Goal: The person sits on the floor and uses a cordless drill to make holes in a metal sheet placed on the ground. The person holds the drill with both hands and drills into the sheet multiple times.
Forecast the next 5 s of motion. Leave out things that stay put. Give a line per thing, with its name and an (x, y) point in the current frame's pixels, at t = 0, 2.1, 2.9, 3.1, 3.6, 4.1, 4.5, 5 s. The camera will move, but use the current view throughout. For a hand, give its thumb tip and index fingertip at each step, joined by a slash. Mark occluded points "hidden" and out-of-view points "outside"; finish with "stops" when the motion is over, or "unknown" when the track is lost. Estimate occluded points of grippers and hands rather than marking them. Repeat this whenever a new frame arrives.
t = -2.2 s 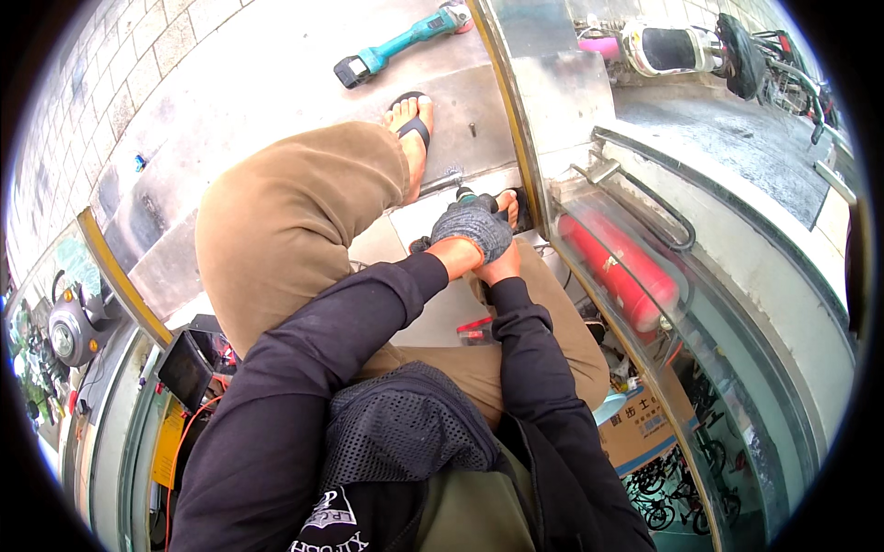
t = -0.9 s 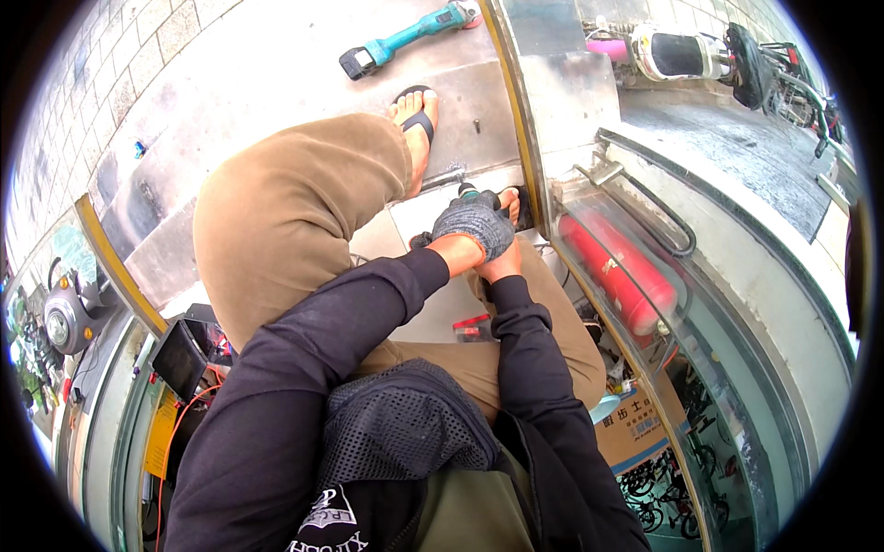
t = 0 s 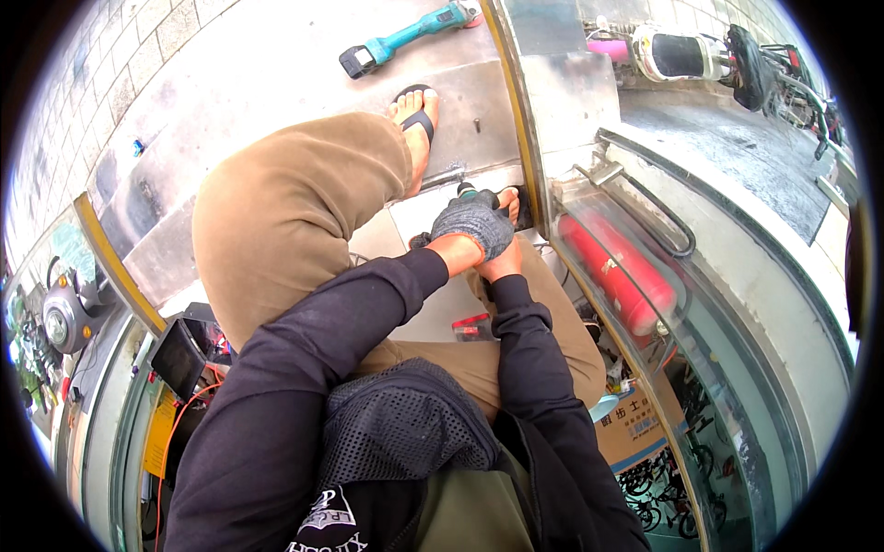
left hand: (511, 210)/(498, 204) (520, 201)/(496, 208) (523, 198)/(495, 207) (524, 199)/(496, 208) (524, 202)/(497, 207) (524, 204)/(497, 208) (518, 229)/(510, 204) (513, 219)/(508, 199)

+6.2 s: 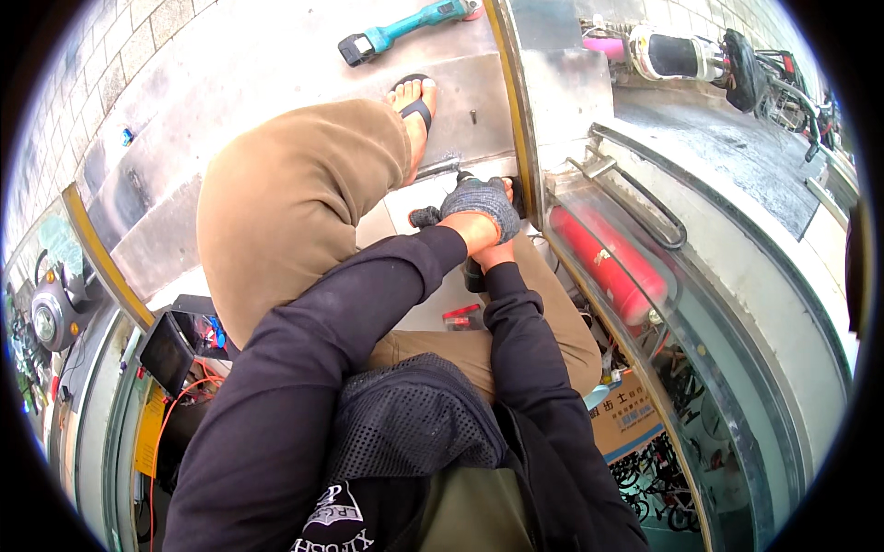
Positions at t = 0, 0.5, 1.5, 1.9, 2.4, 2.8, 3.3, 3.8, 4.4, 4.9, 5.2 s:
left hand: (506, 213)/(502, 195) (508, 213)/(501, 196) (505, 215)/(504, 196) (507, 217)/(502, 197) (506, 210)/(498, 198) (513, 209)/(504, 199) (510, 215)/(495, 204) (493, 201)/(473, 187) (515, 215)/(495, 196) (514, 213)/(500, 195) (507, 208)/(492, 196)

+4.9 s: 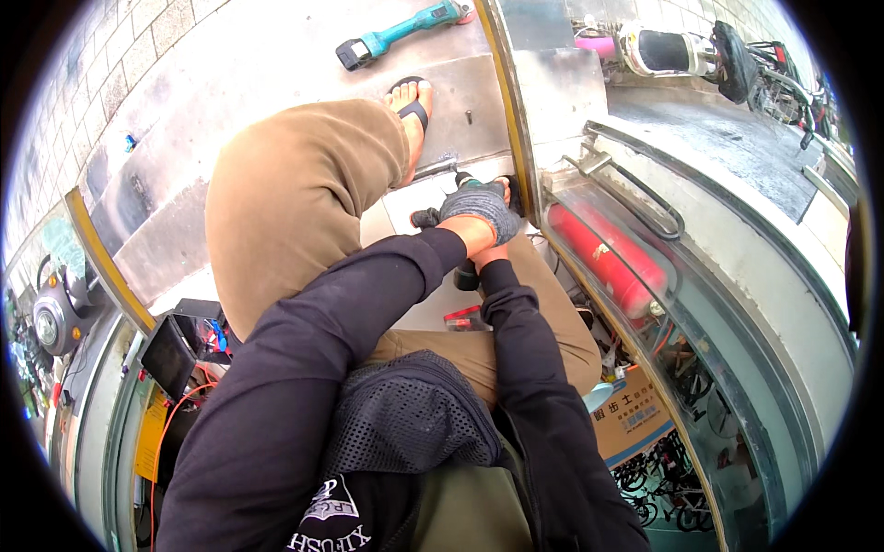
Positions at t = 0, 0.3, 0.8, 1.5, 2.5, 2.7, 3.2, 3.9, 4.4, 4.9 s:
teal and black cordless drill: (471, 188) (472, 189) (471, 190) (472, 189) (476, 200) (472, 191) (474, 192) (509, 225) (516, 211) (507, 202)
left hand: (512, 208)/(498, 191) (505, 203)/(490, 193) (499, 198)/(483, 185) (510, 213)/(493, 195) (498, 197)/(477, 184) (518, 200)/(498, 184) (502, 206)/(488, 195) (522, 268)/(512, 220) (461, 311)/(454, 292) (452, 300)/(447, 282)
right hand: (458, 225)/(471, 205) (468, 222)/(482, 200) (471, 225)/(482, 213) (466, 224)/(481, 202) (495, 211)/(500, 204) (477, 225)/(484, 214) (472, 227)/(481, 218) (500, 247)/(509, 237) (502, 224)/(502, 222) (486, 207)/(486, 206)

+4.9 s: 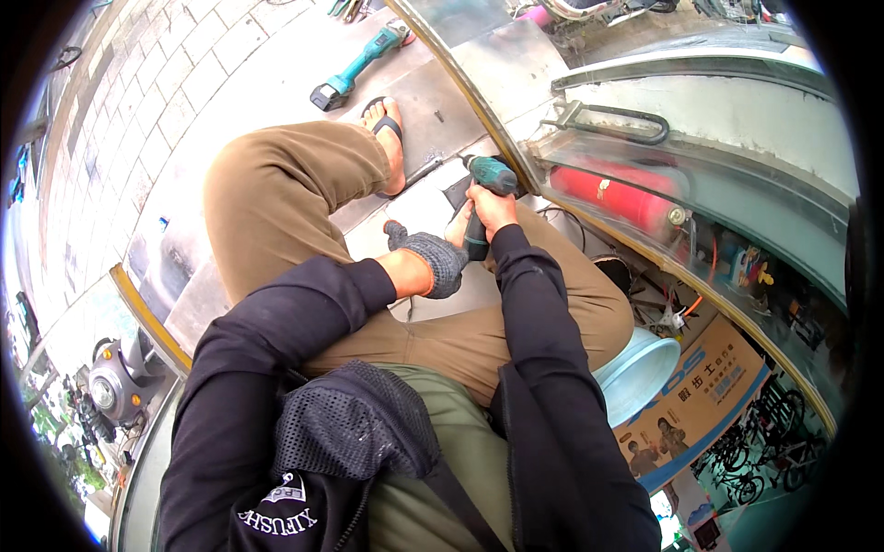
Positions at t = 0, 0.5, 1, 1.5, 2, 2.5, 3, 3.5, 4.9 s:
teal and black cordless drill: (490, 178) (481, 182) (476, 186) (470, 182) (459, 181) stops
left hand: (456, 278)/(450, 266) (456, 275)/(456, 266) (453, 278)/(457, 271) (453, 270)/(457, 261) (451, 166)/(433, 154) (481, 172)/(457, 166) (482, 174)/(464, 164) (476, 167)/(458, 165) (490, 182)/(476, 150)
right hand: (472, 189)/(473, 188) (467, 196)/(468, 197) (463, 203)/(468, 192) (460, 199)/(468, 195) (455, 195)/(478, 171) (461, 207)/(475, 201) (465, 205)/(475, 192) (480, 197)/(484, 186) (473, 200)/(485, 190)

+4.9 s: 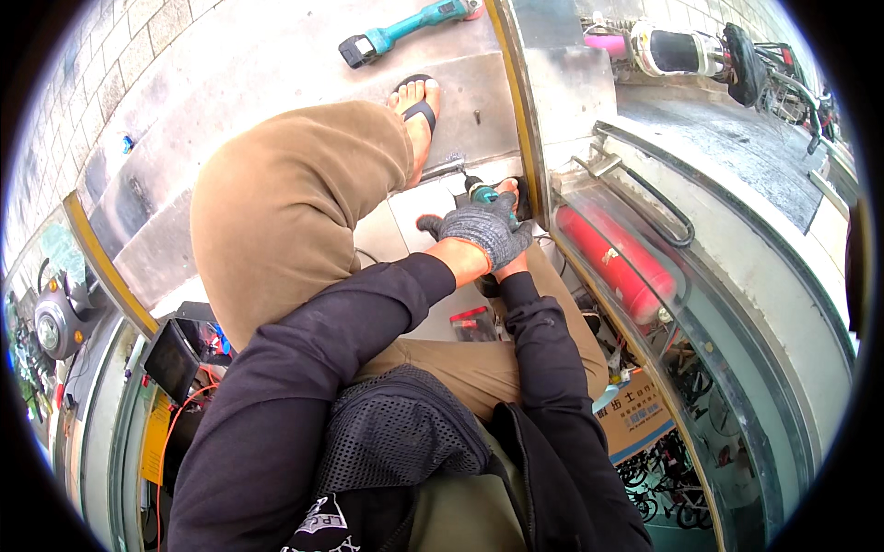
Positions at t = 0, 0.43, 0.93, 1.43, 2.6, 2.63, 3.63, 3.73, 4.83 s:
left hand: (521, 229)/(515, 185) (519, 224)/(510, 184) (515, 224)/(505, 188) (519, 221)/(502, 188) (522, 219)/(505, 182) (522, 215)/(501, 179) (534, 360)/(535, 353) (538, 373)/(546, 366) (536, 362)/(537, 351)
right hand: (485, 221)/(497, 210) (475, 222)/(495, 202) (468, 227)/(487, 204) (469, 223)/(488, 200) (473, 224)/(483, 216) (476, 223)/(486, 216) (492, 225)/(501, 206) (498, 213)/(508, 203) (481, 216)/(506, 194)

